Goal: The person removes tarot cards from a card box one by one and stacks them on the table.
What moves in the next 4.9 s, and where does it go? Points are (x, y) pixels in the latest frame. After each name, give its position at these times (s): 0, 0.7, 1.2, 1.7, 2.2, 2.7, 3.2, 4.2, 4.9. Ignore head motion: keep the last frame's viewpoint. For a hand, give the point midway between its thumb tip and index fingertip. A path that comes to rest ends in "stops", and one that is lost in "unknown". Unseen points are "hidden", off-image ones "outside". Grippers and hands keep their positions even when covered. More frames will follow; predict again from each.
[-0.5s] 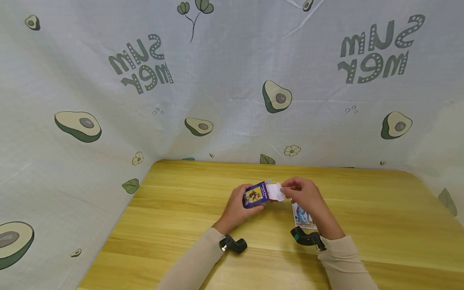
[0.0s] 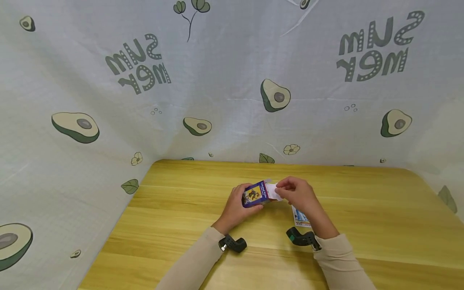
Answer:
white tarot card with red-robed king: hidden hidden hidden (269, 190) (270, 189) (271, 189) (273, 190) (277, 189) (280, 188)
right hand: (286, 189) (281, 194) (280, 195) (281, 194) (283, 193) (285, 191) (288, 190) (296, 189) (303, 186)

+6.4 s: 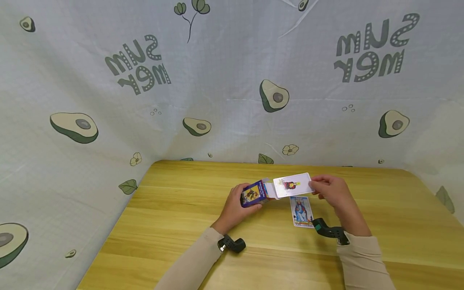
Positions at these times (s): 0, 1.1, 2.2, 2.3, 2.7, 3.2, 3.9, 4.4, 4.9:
white tarot card with red-robed king: (293, 185) (303, 188) (307, 199) (307, 199) (307, 200) (306, 205) (304, 208) stops
right hand: (319, 182) (329, 179) (325, 187) (325, 187) (323, 187) (320, 191) (319, 195) (318, 197) (318, 199)

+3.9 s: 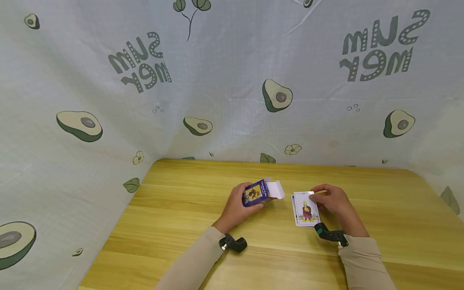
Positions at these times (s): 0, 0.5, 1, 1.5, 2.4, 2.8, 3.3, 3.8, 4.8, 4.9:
white tarot card with red-robed king: (307, 209) (305, 209) (301, 213) (299, 212) (303, 207) (303, 207) (301, 216) stops
right hand: (322, 196) (321, 198) (320, 200) (320, 201) (319, 199) (319, 200) (319, 200) (316, 193) (301, 187) (300, 188)

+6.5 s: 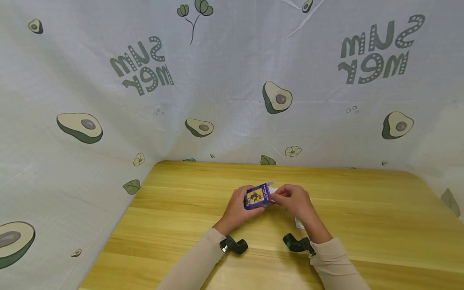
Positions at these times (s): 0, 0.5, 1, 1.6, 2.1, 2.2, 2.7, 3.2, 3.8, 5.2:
blue tarot card with cups and dark silhouette: hidden hidden (272, 190) (274, 192) (277, 191) (277, 191) (278, 191) (280, 190) (281, 191) (297, 186)
right hand: (283, 197) (282, 198) (283, 197) (287, 194) (293, 191) (294, 191) (298, 189) (301, 188) (301, 189) (324, 183)

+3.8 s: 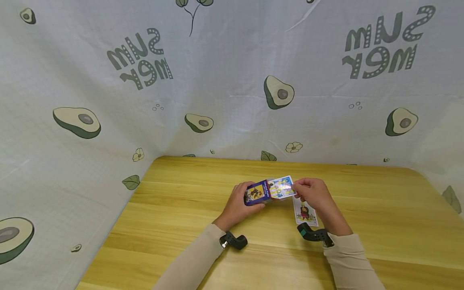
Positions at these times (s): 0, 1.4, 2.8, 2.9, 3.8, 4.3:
blue tarot card with cups and dark silhouette: (281, 188) (298, 183) (307, 186) (307, 186) (311, 194) (310, 196)
right hand: (302, 186) (325, 181) (333, 182) (333, 182) (332, 183) (329, 185)

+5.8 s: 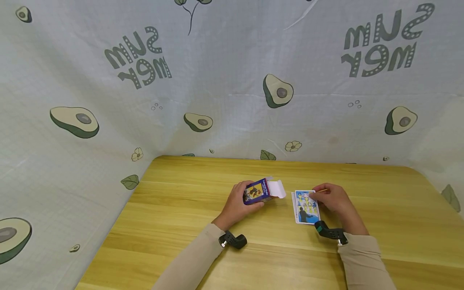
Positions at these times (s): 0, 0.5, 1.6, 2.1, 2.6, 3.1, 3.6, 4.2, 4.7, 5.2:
right hand: (323, 195) (321, 195) (320, 197) (320, 198) (319, 197) (319, 197) (319, 196) (316, 189) (309, 183) (301, 183)

